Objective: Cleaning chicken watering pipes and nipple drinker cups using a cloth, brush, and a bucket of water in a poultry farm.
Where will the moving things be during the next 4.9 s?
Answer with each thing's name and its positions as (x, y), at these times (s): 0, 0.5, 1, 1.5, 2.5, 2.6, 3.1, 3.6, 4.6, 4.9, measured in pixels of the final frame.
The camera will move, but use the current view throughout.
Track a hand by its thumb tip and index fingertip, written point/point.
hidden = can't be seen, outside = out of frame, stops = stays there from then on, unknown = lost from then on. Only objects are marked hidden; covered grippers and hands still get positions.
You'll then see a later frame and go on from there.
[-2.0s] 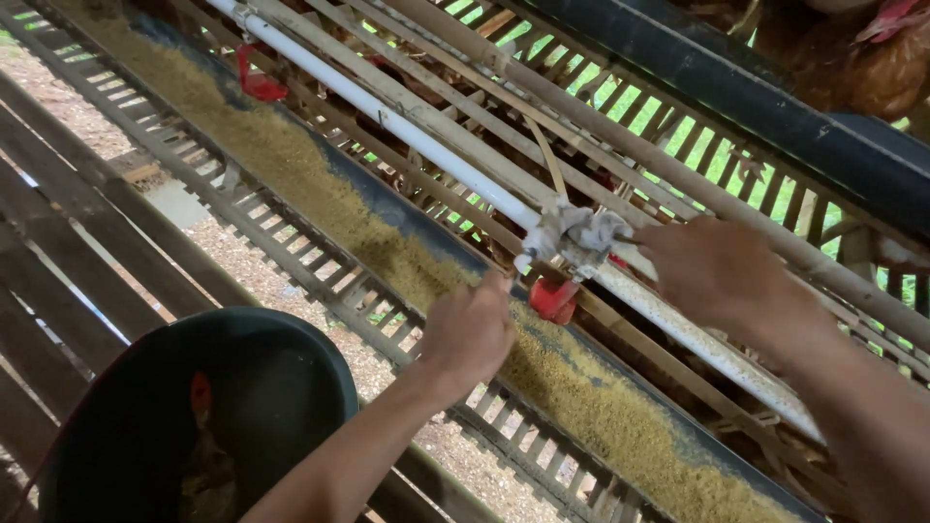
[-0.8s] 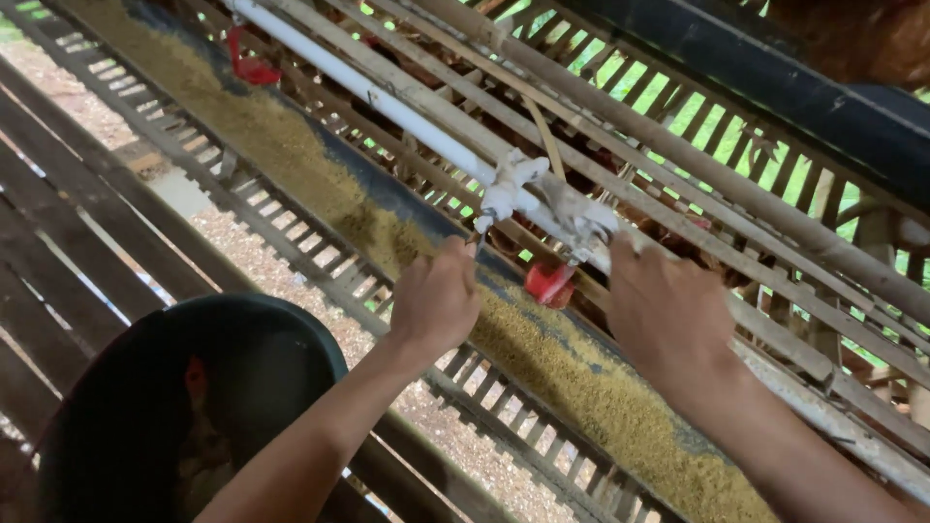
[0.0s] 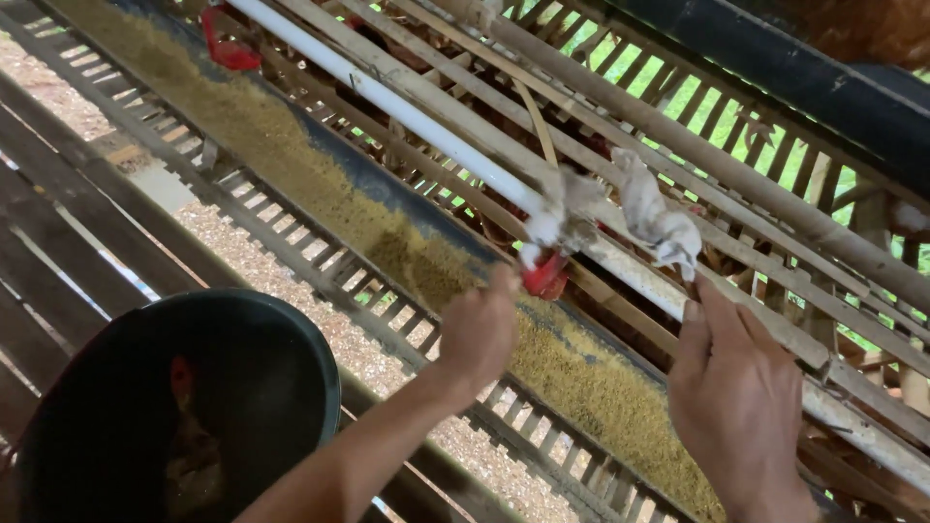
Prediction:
white cloth swab on a handle: (542, 232) (543, 240) (397, 185) (428, 180) (509, 195) (517, 198) (535, 210) (481, 201) (196, 406) (211, 411)
white cloth swab on a handle: (664, 227) (619, 198) (534, 222) (542, 230) (609, 184) (635, 188) (680, 179) (583, 153) (251, 380) (250, 389)
left hand: (523, 286)/(517, 299) (509, 300)/(512, 301) (384, 244)/(393, 272) (410, 239)/(419, 268) (468, 278)/(476, 268) (474, 278)/(480, 259) (475, 289)/(507, 248) (427, 258)/(445, 268) (162, 439)/(165, 439) (190, 451)/(190, 450)
right hand: (693, 316)/(698, 279) (681, 253)/(665, 216) (612, 197)/(586, 215) (610, 208)/(611, 233) (658, 225)/(667, 274) (686, 238)/(680, 235) (724, 267)/(724, 238) (625, 238)/(631, 196) (285, 371)/(299, 376) (276, 381)/(282, 381)

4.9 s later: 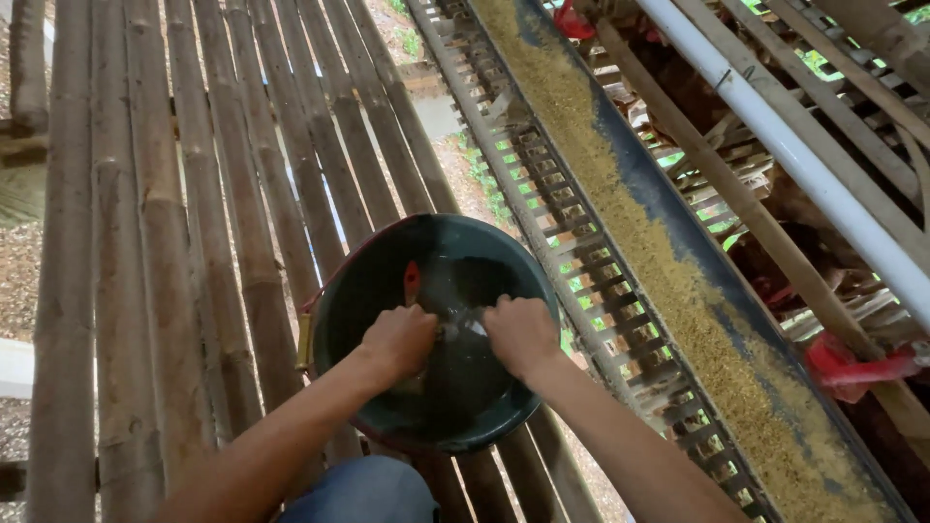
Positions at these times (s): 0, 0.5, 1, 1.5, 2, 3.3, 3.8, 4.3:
white cloth swab on a handle: (448, 325) (435, 299) (445, 289) (432, 264) (428, 258) (440, 271) stops
white cloth swab on a handle: (477, 323) (477, 294) (479, 290) (479, 293) (480, 284) (484, 266) (495, 253) (480, 272)
left hand: (423, 349)/(421, 348) (408, 315)/(404, 332) (416, 318)/(408, 323) (404, 293)/(413, 320) (397, 292)/(415, 322) (419, 304)/(410, 337) (410, 311)/(393, 349) (415, 309)/(395, 345)
right hand: (500, 328)/(502, 329) (511, 312)/(515, 317) (507, 310)/(504, 324) (521, 318)/(515, 339) (524, 317)/(518, 336) (504, 307)/(514, 328) (522, 291)/(523, 327) (497, 313)/(510, 324)

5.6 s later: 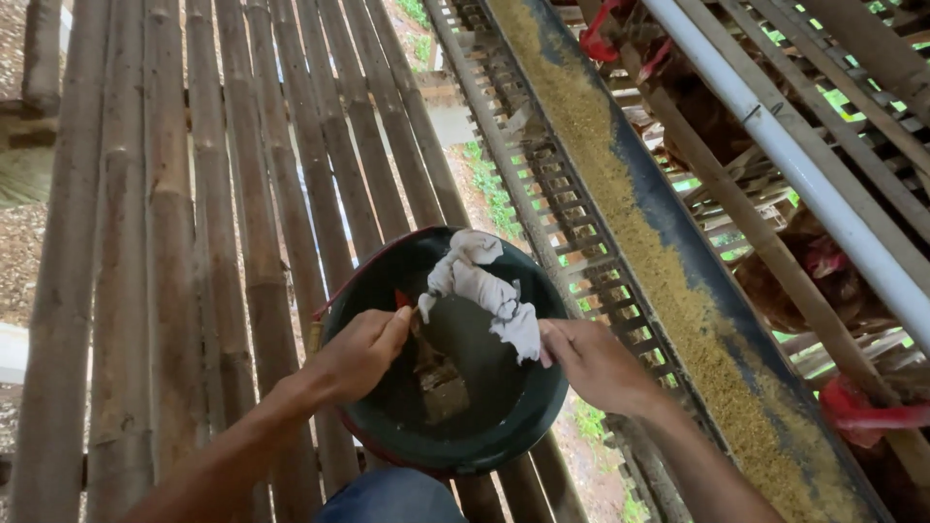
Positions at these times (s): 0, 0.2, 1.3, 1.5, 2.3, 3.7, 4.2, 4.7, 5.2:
white cloth swab on a handle: (443, 276) (444, 272) (449, 278) (451, 280) (442, 303) (458, 285) (645, 211) (764, 169) (812, 201)
white cloth swab on a handle: (503, 309) (502, 307) (532, 276) (515, 285) (495, 303) (524, 280) (854, 161) (866, 187) outside
left hand: (407, 301)/(393, 358) (407, 302)/(395, 359) (408, 321)/(399, 347) (418, 328)/(405, 353) (388, 332)/(389, 326) (412, 327)/(396, 339) (581, 269)/(563, 297) (692, 220)/(667, 251) (729, 251)/(696, 274)
right hand: (550, 325)/(547, 366) (545, 336)/(535, 373) (548, 307)/(531, 333) (536, 321)/(530, 348) (520, 339)/(522, 350) (551, 319)/(555, 338) outside/(914, 187) outside outside

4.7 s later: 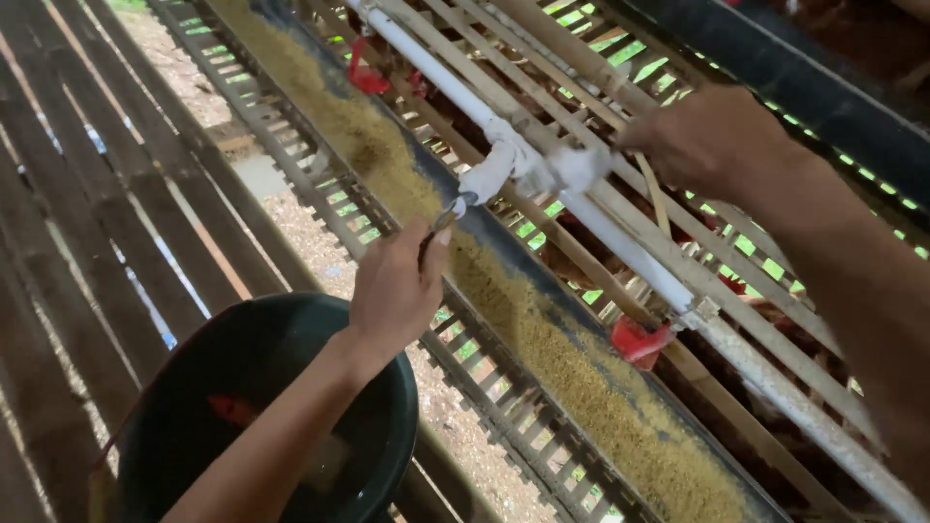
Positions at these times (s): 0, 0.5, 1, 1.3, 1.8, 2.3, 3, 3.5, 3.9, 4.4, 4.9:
white cloth swab on a handle: (484, 177) (528, 194) (496, 170) (530, 177) (534, 157) (520, 157) (431, 236) (317, 313) (282, 332) (282, 361) (284, 361)
white cloth swab on a handle: (574, 169) (706, 282) (586, 169) (663, 245) (624, 194) (650, 291) (479, 253) (323, 349) (335, 349) (337, 354) (324, 365)
left hand: (444, 235)/(437, 267) (484, 252)/(468, 279) (457, 227)/(451, 260) (492, 233)/(483, 260) (501, 214)/(496, 241) (496, 214)/(492, 242) (384, 284)/(375, 315) (279, 365)/(265, 396) (252, 389)/(240, 420) (255, 414)/(249, 456) (253, 417)/(251, 452)
right hand: (643, 132)/(623, 143) (801, 259)/(759, 255) (652, 186)/(652, 204) (759, 258)/(715, 227) (706, 185)/(655, 169) (724, 272)/(711, 274) (505, 301)/(501, 294) (357, 383)/(341, 394) (365, 385)/(350, 395) (364, 384)/(351, 385) (347, 393)/(337, 379)

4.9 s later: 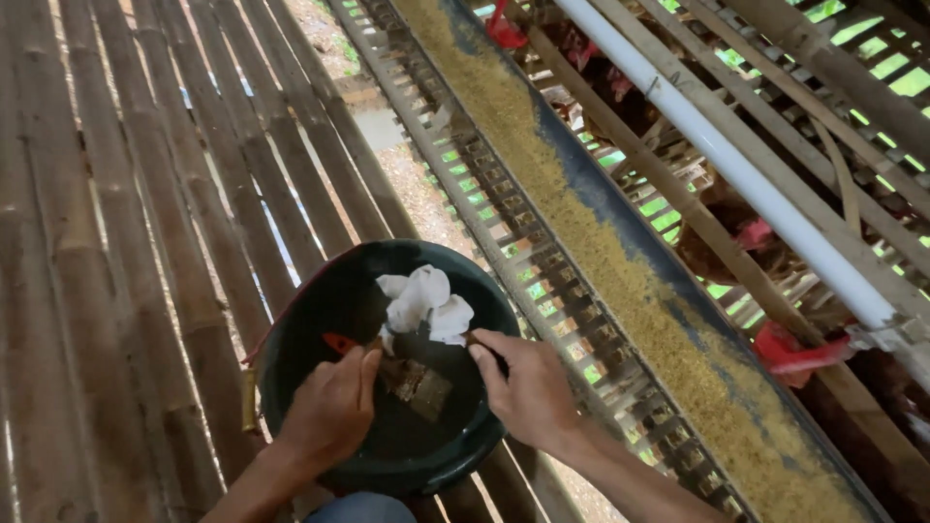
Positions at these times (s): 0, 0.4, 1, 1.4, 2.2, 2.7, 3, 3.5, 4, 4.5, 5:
white cloth swab on a handle: (407, 308) (355, 279) (385, 286) (384, 285) (379, 285) (420, 269) (471, 236) (459, 232) (498, 212) (545, 175) (560, 168)
white cloth swab on a handle: (450, 318) (442, 327) (433, 325) (431, 322) (434, 312) (547, 264) (732, 79) (736, 92) (718, 91) (714, 90) (692, 97)
left hand: (377, 355)/(372, 387) (330, 338)/(345, 366) (368, 334)/(376, 386) (365, 335)/(370, 383) (364, 342)/(369, 385) (392, 311)/(389, 362) (437, 284)/(428, 330) (427, 280)/(422, 328) (465, 259)/(453, 301) (513, 220)/(532, 251) (526, 215)/(505, 259)
right hand: (471, 350)/(459, 335) (487, 356)/(474, 353) (483, 370)/(473, 349) (489, 379)/(470, 351) (485, 364)/(472, 338) (606, 307)/(578, 292) (800, 113)/(775, 106) (822, 100)/(803, 79) (817, 83)/(784, 60) (800, 80)/(757, 53) (785, 76)/(732, 76)

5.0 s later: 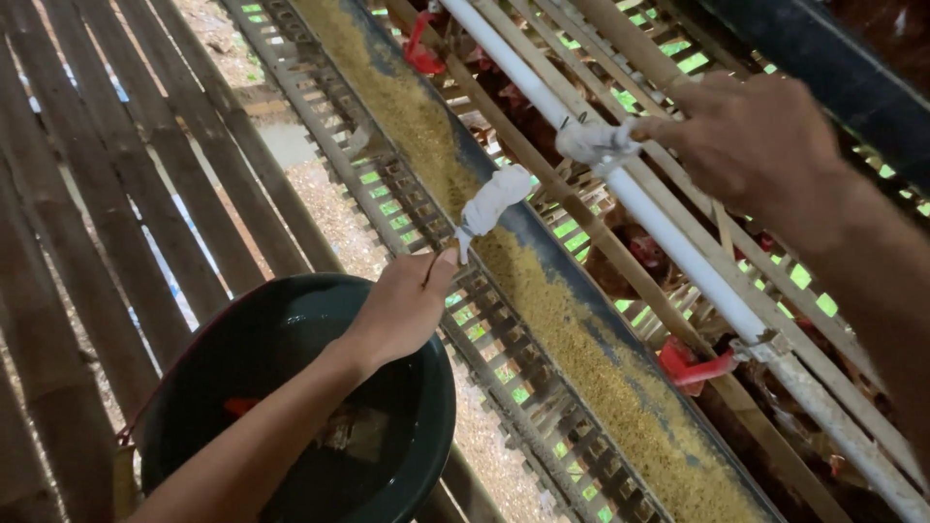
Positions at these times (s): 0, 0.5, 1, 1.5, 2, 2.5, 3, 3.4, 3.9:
white cloth swab on a handle: (487, 206) (476, 207) (562, 160) (627, 191) (639, 208) (718, 285) (730, 302) (749, 335) (734, 323)
white cloth swab on a handle: (603, 142) (592, 105) (639, 189) (760, 284) (721, 233) (836, 312) (833, 328) (890, 330) (856, 342)
left hand: (454, 253)/(435, 300) (448, 256)/(443, 303) (529, 205)/(519, 256) (587, 240)/(582, 282) (604, 252)/(591, 288) (663, 330)/(645, 349) (677, 338)/(656, 365) (689, 373)/(670, 393) (683, 368)/(665, 391)
right hand: (678, 130)/(635, 125) (664, 93)/(670, 101) (695, 163)/(692, 112) (894, 292)/(824, 270) (807, 247)/(802, 239) outside/(905, 295) outside/(905, 295) outside outside

